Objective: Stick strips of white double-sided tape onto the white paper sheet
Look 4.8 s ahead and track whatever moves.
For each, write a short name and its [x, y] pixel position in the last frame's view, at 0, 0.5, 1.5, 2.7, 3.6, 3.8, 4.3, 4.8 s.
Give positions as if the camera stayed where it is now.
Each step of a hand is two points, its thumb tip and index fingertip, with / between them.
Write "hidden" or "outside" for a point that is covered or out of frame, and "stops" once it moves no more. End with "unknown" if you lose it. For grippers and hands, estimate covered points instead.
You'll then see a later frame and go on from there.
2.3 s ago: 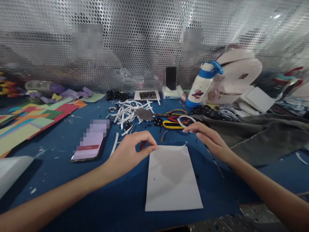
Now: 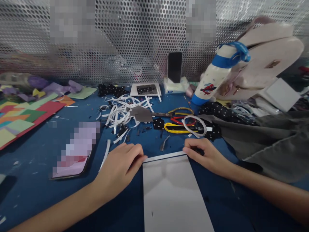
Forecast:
white paper sheet: [173, 195] [173, 195] [173, 195] [173, 195] [176, 202] stops
strip of white tape: [165, 156] [165, 159] [164, 158] [165, 159] [173, 160] [173, 160] [170, 160] [167, 160]
left hand: [144, 154]/[139, 162] [146, 159]/[141, 166] [146, 158]/[143, 166] [139, 161]/[142, 167] [162, 203]/[173, 172] [162, 202]/[173, 172] [164, 198]/[170, 173] [157, 199]/[161, 176]
right hand: [183, 148]/[193, 156] [180, 153]/[193, 157] [180, 153]/[189, 158] [182, 154]/[188, 158] [183, 155]/[190, 160] [183, 155]/[190, 159] [186, 154]/[192, 160] [186, 154]/[192, 159]

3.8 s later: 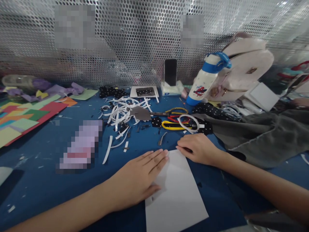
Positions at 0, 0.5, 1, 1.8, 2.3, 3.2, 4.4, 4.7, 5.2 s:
white paper sheet: [173, 188] [174, 188] [173, 184] [170, 180] [170, 180] [173, 193] stops
roll of white double-sided tape: [189, 123] [189, 123] [189, 123] [189, 123] [189, 123] [188, 123] [154, 137] [154, 139] [152, 139]
left hand: [160, 187]/[170, 161] [162, 183]/[167, 162] [156, 183]/[160, 164] [152, 184]/[161, 164] [157, 181]/[162, 161] [150, 174]/[167, 165] [153, 157]/[148, 126] [155, 164]/[151, 131] [153, 160]/[148, 128]
right hand: [179, 147]/[185, 151] [181, 146]/[187, 151] [182, 147]/[187, 151] [181, 145]/[187, 150] [179, 148]/[185, 149] [188, 127]/[191, 122] [156, 163]/[159, 160] [157, 167]/[160, 163] [162, 161]/[152, 159]

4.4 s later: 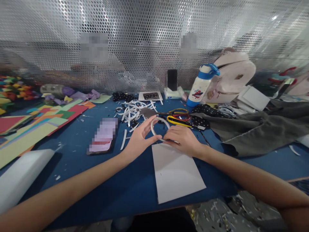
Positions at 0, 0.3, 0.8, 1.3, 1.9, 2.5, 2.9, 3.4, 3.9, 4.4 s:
roll of white double-sided tape: [160, 128] [161, 131] [159, 130] [164, 134] [165, 134] [166, 131] [168, 124] [183, 126] [184, 131] [187, 133]
left hand: [162, 136]/[157, 116] [163, 141]/[160, 119] [161, 138]/[157, 117] [170, 146]/[167, 125] [168, 139]/[169, 126] [166, 138]/[169, 129] [164, 138]/[172, 137] [152, 128]/[153, 124] [154, 133]/[157, 133] [152, 137]/[154, 137]
right hand: [164, 142]/[166, 142] [164, 144]/[166, 144] [168, 142]/[161, 139] [167, 144]/[162, 143] [165, 145]/[161, 138] [166, 143]/[162, 138] [169, 134]/[166, 133] [174, 129]/[178, 130] [180, 132]/[184, 133] [178, 129]/[187, 131]

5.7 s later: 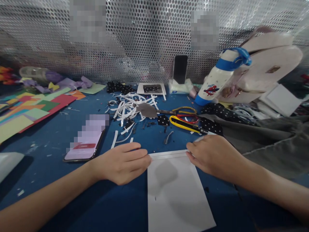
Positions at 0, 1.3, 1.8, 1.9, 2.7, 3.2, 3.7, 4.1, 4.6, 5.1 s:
left hand: [146, 164]/[152, 165] [146, 162]/[151, 164] [145, 161]/[150, 163] [145, 161]/[150, 164] [147, 157]/[151, 162] [146, 160]/[151, 161] [147, 160]/[152, 160] [146, 159]/[151, 160] [147, 158]/[152, 159] [138, 154]/[149, 163]

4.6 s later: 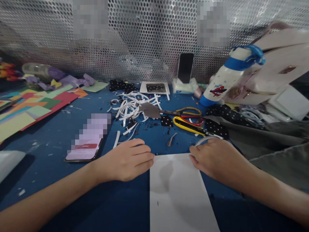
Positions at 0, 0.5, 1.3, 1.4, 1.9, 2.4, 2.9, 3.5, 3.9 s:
white paper sheet: [179, 195] [179, 195] [183, 228] outside [177, 223] [175, 226] [172, 226] [171, 231] [166, 218]
roll of white double-sided tape: [206, 144] [206, 144] hidden hidden hidden [166, 141] [157, 147] [158, 148] [148, 142]
red-handled scissors: [191, 120] [191, 120] [191, 120] hidden hidden hidden [189, 118] [192, 116] [215, 137]
yellow-handled scissors: [183, 113] [183, 113] [183, 113] [183, 113] [183, 113] [183, 113] [188, 116] [196, 120] [205, 125]
left hand: [150, 162]/[155, 163] [141, 158]/[153, 167] [169, 171]/[170, 165] [178, 185]/[172, 179] [177, 171]/[164, 174] [167, 171]/[150, 178] [165, 164]/[163, 164] [156, 166]/[156, 167] [149, 156]/[151, 157]
right hand: [194, 156]/[198, 158] [193, 157]/[198, 158] [178, 167]/[187, 164] [175, 169]/[184, 165] [168, 158]/[177, 158] [174, 154]/[173, 153] [190, 125]/[187, 114] [198, 119]/[197, 115] [201, 146]/[202, 128]

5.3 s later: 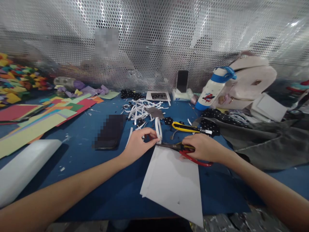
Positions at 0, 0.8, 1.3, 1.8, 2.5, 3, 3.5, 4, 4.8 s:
roll of white double-sided tape: [158, 130] [157, 128] [161, 126] [162, 126] [163, 126] [163, 127] [164, 124] [175, 117] [172, 119]
red-handled scissors: [184, 150] [182, 150] [183, 150] [183, 151] [191, 152] [194, 145] [207, 150] [207, 150] [203, 145]
left hand: [159, 139]/[158, 140] [158, 138]/[156, 140] [158, 138]/[160, 138] [161, 136]/[162, 136] [161, 137]/[161, 137] [161, 137]/[161, 138] [161, 132]/[161, 133] [174, 120]/[175, 122] [166, 128]/[170, 128]
right hand: [180, 154]/[189, 152] [179, 157]/[186, 146] [178, 161]/[186, 146] [178, 160]/[185, 147] [188, 161]/[194, 148] [197, 150]/[187, 142] [168, 193]/[154, 155] [164, 189]/[153, 156] [215, 149]/[205, 139]

